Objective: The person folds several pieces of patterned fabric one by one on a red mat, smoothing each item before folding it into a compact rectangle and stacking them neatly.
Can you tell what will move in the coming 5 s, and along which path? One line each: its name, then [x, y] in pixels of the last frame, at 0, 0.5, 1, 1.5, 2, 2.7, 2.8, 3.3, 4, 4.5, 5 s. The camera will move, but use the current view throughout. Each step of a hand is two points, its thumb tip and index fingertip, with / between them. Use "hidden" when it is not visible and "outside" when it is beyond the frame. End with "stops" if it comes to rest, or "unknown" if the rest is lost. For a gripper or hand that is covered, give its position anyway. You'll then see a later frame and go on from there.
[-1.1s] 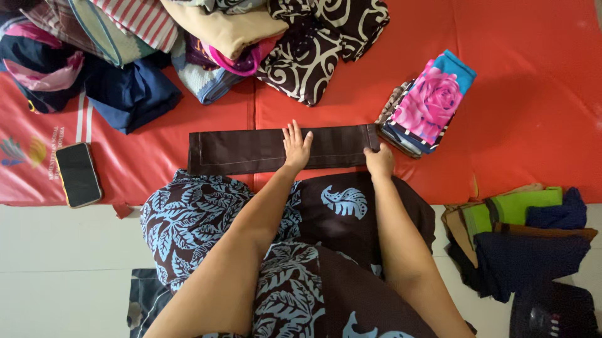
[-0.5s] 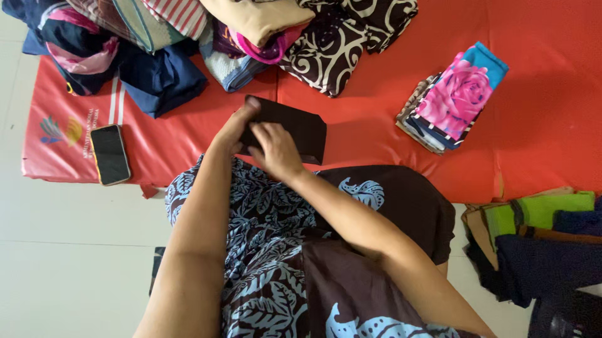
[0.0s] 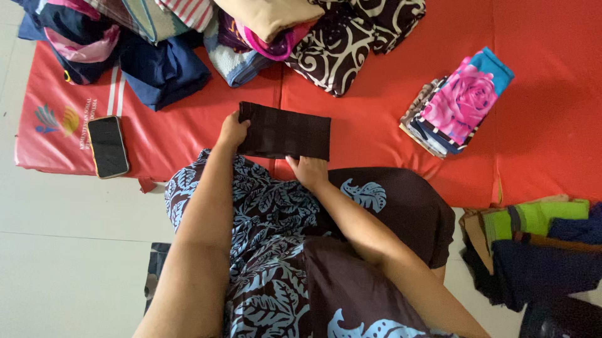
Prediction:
dark brown fabric: [284, 132] [285, 129] [285, 127] [305, 148] [446, 111] [498, 95] [491, 97] [487, 102] [455, 98] stops
black fabric with red roses: hidden hidden outside outside outside outside outside outside outside outside [299, 100]
left hand: [250, 121]/[245, 111] [285, 135]/[278, 108] [286, 139]/[270, 113] [288, 151]/[261, 125] [391, 127]/[385, 94] [436, 121]/[451, 105] [434, 125]/[444, 111] [424, 135]/[435, 118] [244, 17]/outside [245, 7]/[244, 5] [264, 48]/[273, 45]
right hand: [287, 158]/[299, 142] [289, 139]/[292, 118] [295, 132]/[297, 111] [302, 150]/[300, 133] [412, 138]/[427, 120] [447, 123]/[464, 106] [441, 123]/[455, 108] [441, 127]/[456, 112] [264, 20]/outside [261, 23]/outside [323, 92]/[327, 74]

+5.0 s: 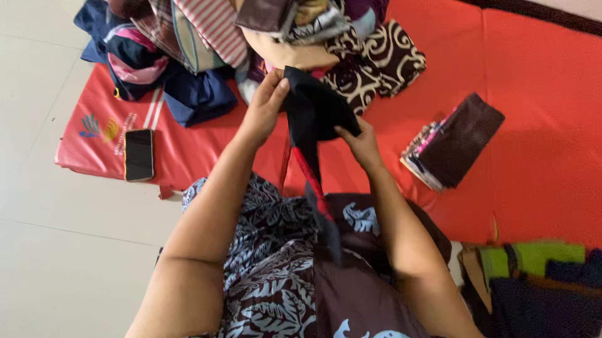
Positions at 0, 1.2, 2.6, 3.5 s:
black fabric with red roses: [312, 131] [337, 169] [317, 146] [321, 150]
left hand: [285, 84]/[293, 82] [339, 148]/[342, 134] [293, 204]/[294, 173] [293, 204]/[296, 170]
right hand: [336, 127]/[341, 110] [345, 140]/[344, 139] [353, 201]/[346, 179] [385, 192]/[381, 186]

